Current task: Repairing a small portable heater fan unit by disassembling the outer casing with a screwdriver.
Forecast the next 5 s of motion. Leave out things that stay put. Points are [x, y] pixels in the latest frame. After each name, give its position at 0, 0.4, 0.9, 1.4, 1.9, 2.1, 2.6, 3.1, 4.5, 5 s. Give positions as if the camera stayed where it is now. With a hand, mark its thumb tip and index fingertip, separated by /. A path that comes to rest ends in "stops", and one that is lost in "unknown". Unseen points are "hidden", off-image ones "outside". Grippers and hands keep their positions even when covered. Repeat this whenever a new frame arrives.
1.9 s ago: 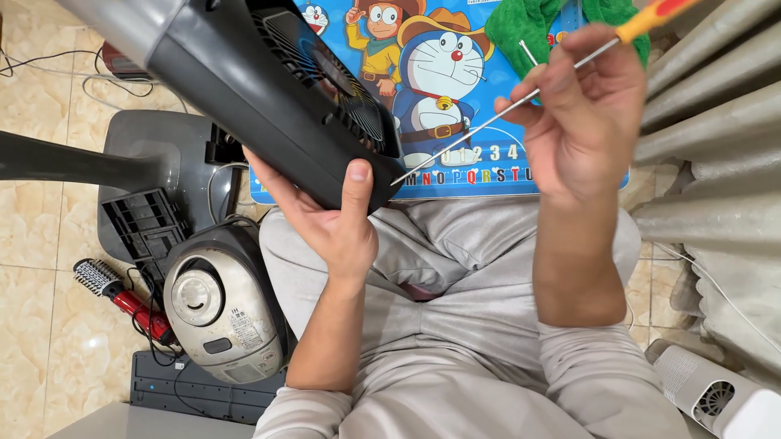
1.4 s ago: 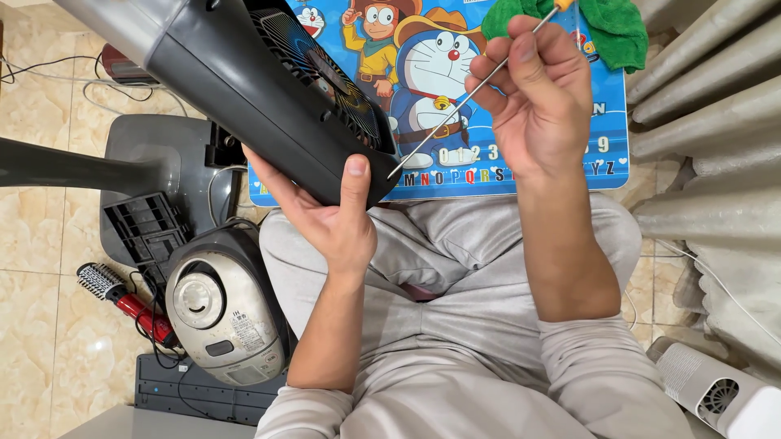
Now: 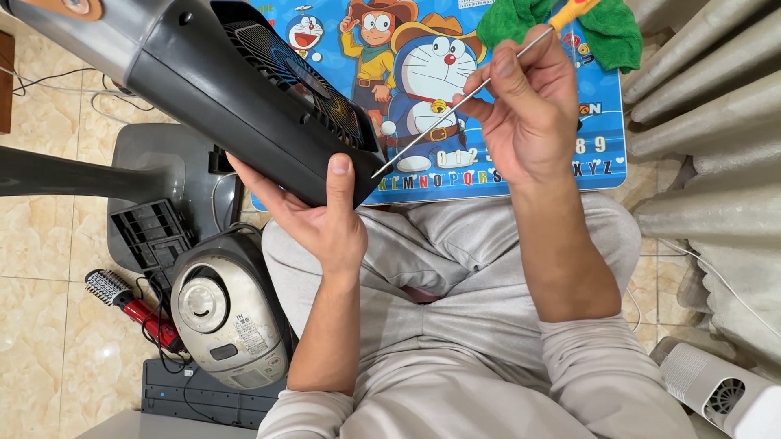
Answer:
black portable fan with translucent top and orange strap: [226, 88] [227, 87] [234, 90] [242, 87] [263, 86] [272, 90] [278, 100] [314, 108] [284, 145] [308, 100]
long screwdriver with yellow and red handle: [494, 77] [487, 76] [477, 67] [470, 66] [449, 61] [446, 69] [448, 67] [421, 140] [408, 115] [392, 122]
left hand: [338, 165]/[238, 149] [334, 165]/[236, 149] [339, 165]/[243, 151] [344, 161]/[249, 147] [357, 145]/[285, 136] [363, 149]/[297, 138] [358, 164]/[320, 140] [359, 182]/[346, 155] [385, 166]/[349, 134] [356, 153]/[337, 148]
right hand: [501, 64]/[521, 70] [501, 67]/[504, 54] [481, 67]/[483, 45] [471, 70]/[478, 39] [440, 75]/[443, 53] [439, 78]/[442, 63] [418, 101]/[428, 91] [389, 159]/[418, 168] [397, 152]/[414, 142] [371, 149]/[394, 134]

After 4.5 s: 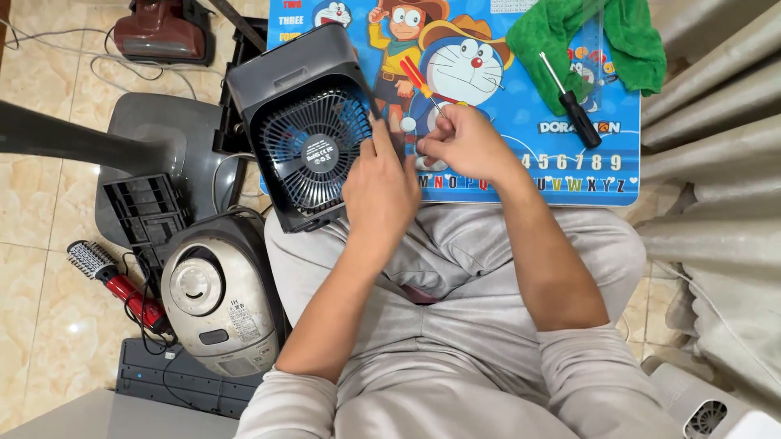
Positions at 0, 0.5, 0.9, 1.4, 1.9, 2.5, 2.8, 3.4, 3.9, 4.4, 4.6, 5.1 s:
black portable fan with translucent top and orange strap: [311, 128] [346, 83] [403, 75] [404, 79] [405, 75] [401, 82] [403, 83] [434, 88] [431, 79] [420, 91] stops
long screwdriver with yellow and red handle: [439, 111] [425, 115] [447, 113] [448, 112] [446, 111] [450, 113] [449, 113] [491, 87] [502, 79] [489, 83] stops
left hand: [411, 160]/[378, 124] [391, 143]/[374, 135] [385, 132]/[361, 146] [378, 134]/[354, 148] [393, 142]/[371, 144] [389, 143]/[352, 159] [388, 142]/[349, 158] [423, 177]/[394, 176] [423, 134]/[365, 72] [415, 133]/[360, 63] [424, 136]/[370, 54] [415, 137]/[375, 50]
right hand: [423, 147]/[443, 138] [401, 141]/[425, 128] [410, 141]/[437, 122] [410, 145]/[439, 125] [404, 130]/[440, 126] [403, 136]/[445, 129] [403, 135]/[445, 128] [452, 104]/[489, 98] [427, 147]/[483, 125] [423, 153]/[476, 127] [425, 149]/[477, 124] [427, 155]/[487, 133]

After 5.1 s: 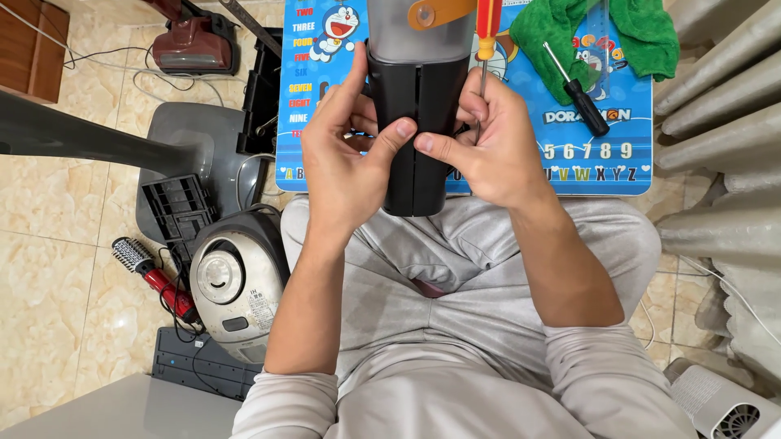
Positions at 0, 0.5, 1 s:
left hand: [411, 131]/[367, 50] [410, 133]/[367, 40] [406, 130]/[371, 34]

